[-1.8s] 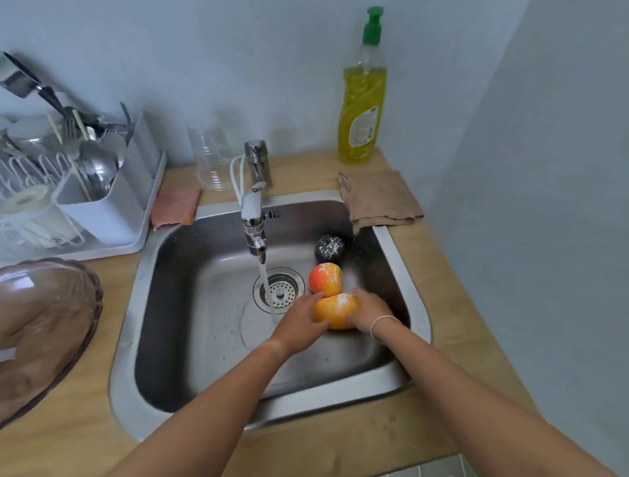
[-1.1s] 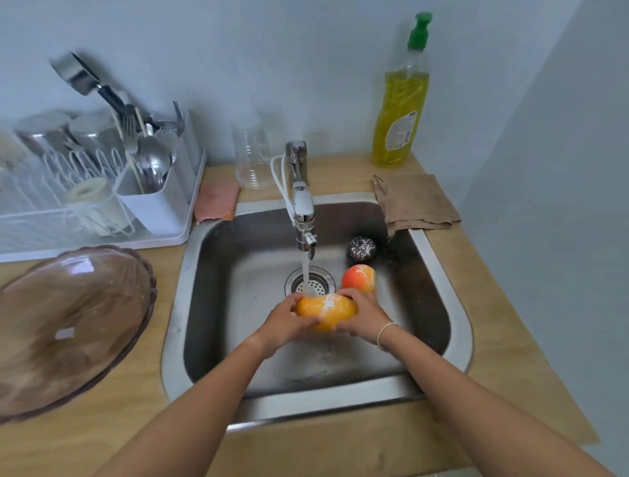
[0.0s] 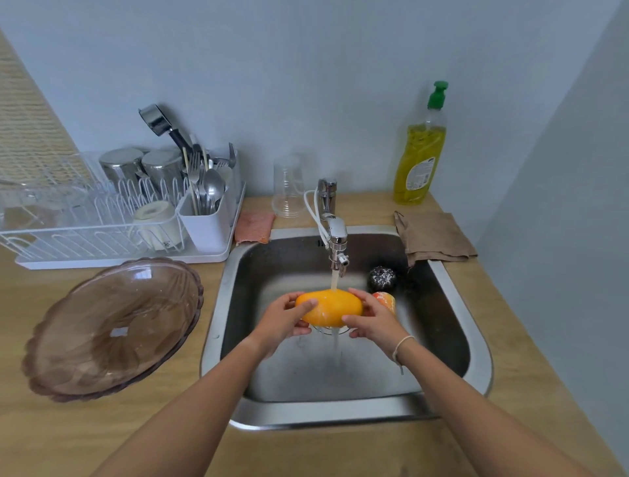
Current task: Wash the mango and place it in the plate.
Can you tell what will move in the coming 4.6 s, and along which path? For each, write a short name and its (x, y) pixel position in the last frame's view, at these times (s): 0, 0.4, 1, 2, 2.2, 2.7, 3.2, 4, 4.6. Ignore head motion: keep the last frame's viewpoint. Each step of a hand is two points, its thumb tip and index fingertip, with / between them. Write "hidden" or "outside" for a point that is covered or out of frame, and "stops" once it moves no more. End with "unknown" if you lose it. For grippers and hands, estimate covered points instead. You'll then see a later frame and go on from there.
yellow-orange mango: (329, 307) (331, 302) (327, 304) (331, 304) (328, 304) (299, 309) (246, 266) (148, 299) (136, 293)
left hand: (315, 300)/(309, 296) (316, 294)/(311, 287) (311, 291)/(314, 296) (315, 301)/(315, 287) (307, 297)/(309, 283) (271, 294)/(270, 281) (193, 258)/(195, 244) (93, 311)/(94, 292) (243, 291)/(246, 276)
right hand: (340, 319)/(344, 291) (347, 296)/(345, 299) (341, 305)/(342, 289) (350, 314)/(352, 294) (348, 311)/(350, 295) (322, 313)/(322, 307) (260, 277)/(268, 266) (146, 295)/(157, 276) (285, 300)/(280, 296)

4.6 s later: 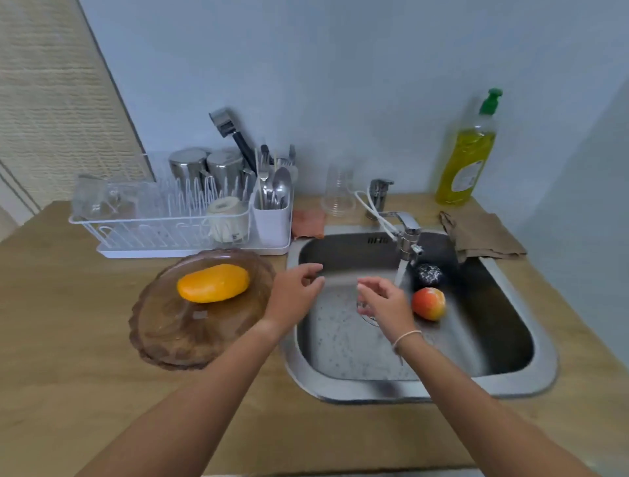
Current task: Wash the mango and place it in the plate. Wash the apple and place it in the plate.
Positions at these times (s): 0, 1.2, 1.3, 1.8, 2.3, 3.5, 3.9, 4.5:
red and yellow apple: (429, 304) (425, 308) (418, 310) (380, 311) (379, 315) (394, 308) stops
left hand: (322, 278)/(321, 265) (424, 306)/(412, 293) (418, 309)/(407, 295) (377, 304)/(373, 300) (373, 312)/(371, 302) (381, 296)/(383, 303) (373, 298)/(374, 299) (377, 298)/(376, 296)
right hand: (359, 288)/(356, 283) (437, 314)/(436, 293) (430, 317)/(429, 295) (391, 309)/(392, 299) (390, 316)/(388, 301) (408, 301)/(402, 294) (398, 304)/(398, 294) (399, 307)/(398, 290)

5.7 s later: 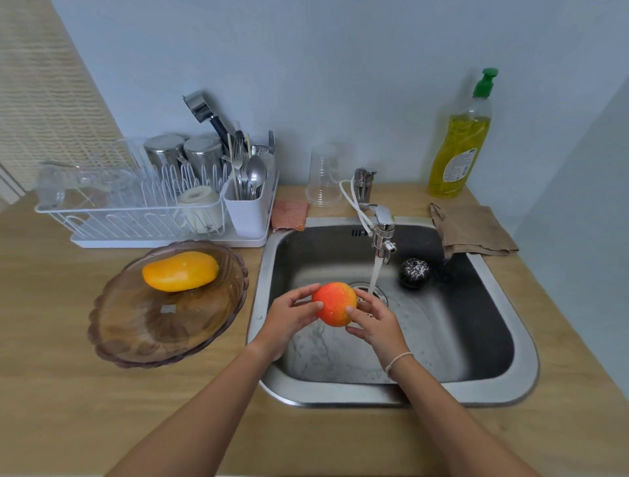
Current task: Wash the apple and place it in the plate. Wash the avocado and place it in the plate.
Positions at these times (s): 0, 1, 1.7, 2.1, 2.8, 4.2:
red and yellow apple: (335, 304) (187, 269) (149, 297) (119, 323) stops
dark round avocado: (415, 272) (415, 272) (415, 272) (415, 272) (415, 272) (380, 304)
left hand: (324, 303)/(323, 285) (162, 275)/(159, 255) (119, 305)/(117, 279) (185, 261)/(190, 237) (403, 305)/(401, 294) (367, 299)/(368, 298)
right hand: (345, 308)/(351, 289) (190, 269)/(195, 249) (147, 298)/(157, 274) (221, 275)/(218, 263) (435, 298)/(434, 287) (389, 309)/(392, 299)

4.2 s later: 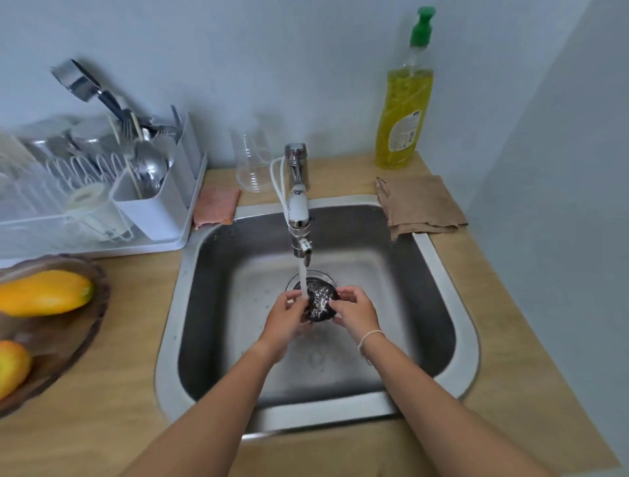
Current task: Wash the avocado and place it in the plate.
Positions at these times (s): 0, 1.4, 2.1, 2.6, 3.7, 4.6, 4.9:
dark round avocado: (319, 300) (300, 300) (305, 308) (306, 306) (309, 304) (277, 304) (265, 303)
left hand: (305, 297)/(306, 295) (283, 291)/(287, 300) (288, 294)/(295, 295) (292, 296)/(297, 294) (302, 313)/(301, 282) (260, 314)/(264, 289) (245, 313)/(249, 288)
right hand: (329, 304)/(332, 293) (315, 297)/(315, 298) (321, 293)/(315, 315) (316, 316)/(311, 289) (313, 301)/(319, 292) (285, 321)/(289, 298) (274, 320)/(277, 295)

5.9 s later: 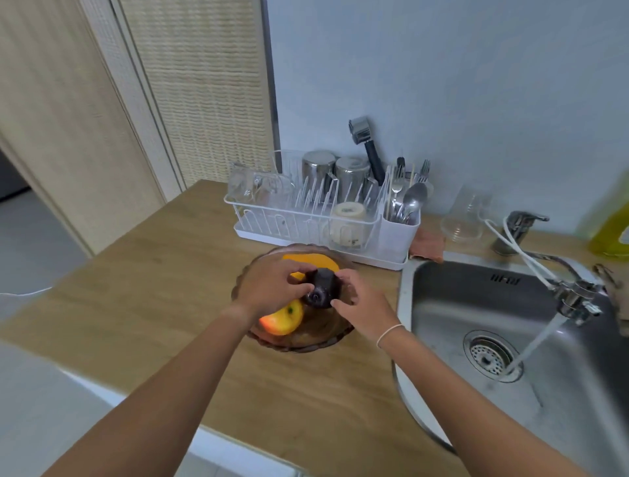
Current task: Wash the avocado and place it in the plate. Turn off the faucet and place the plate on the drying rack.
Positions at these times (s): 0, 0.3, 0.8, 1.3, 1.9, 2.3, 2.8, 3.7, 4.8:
dark round avocado: (321, 287) (322, 297) (322, 306) stops
left hand: (316, 287)/(318, 268) (317, 292)/(324, 277) (358, 283)/(368, 268) (518, 282)/(524, 264) (594, 289)/(598, 262) (589, 290)/(593, 268) (585, 289)/(592, 269) (586, 297)/(589, 269) (253, 283)/(253, 267)
right hand: (331, 301)/(332, 275) (333, 301)/(330, 278) (376, 287)/(373, 266) (622, 237)/(618, 214) (564, 235)/(549, 215) (559, 236)/(541, 215) (560, 247)/(539, 226) (561, 295)/(550, 269) (344, 290)/(353, 266)

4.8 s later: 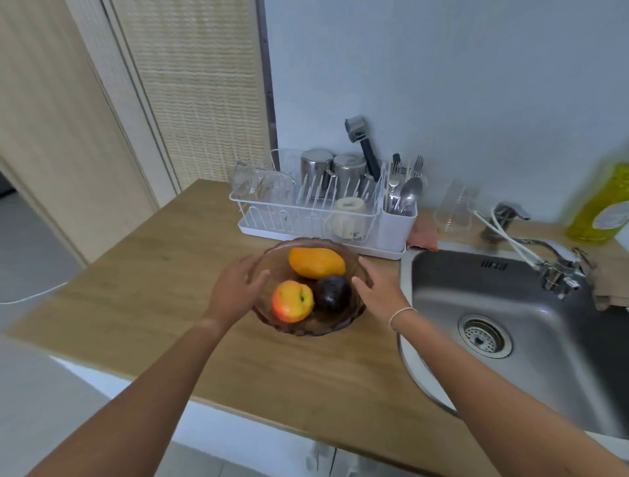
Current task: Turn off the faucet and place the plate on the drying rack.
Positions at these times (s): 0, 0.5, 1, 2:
yellow-orange mango: (316, 262) (316, 262) (279, 204) (344, 170)
red and yellow apple: (292, 301) (292, 301) (251, 242) (311, 184)
dark round avocado: (332, 293) (332, 293) (298, 232) (346, 191)
brown scalloped glass plate: (309, 285) (307, 282) (272, 226) (330, 179)
left hand: (267, 274)/(266, 259) (251, 288)/(248, 268) (208, 229)/(210, 210) (287, 174)/(295, 176)
right hand: (352, 277)/(358, 256) (356, 278)/(361, 251) (333, 218)/(330, 192) (374, 187)/(376, 171)

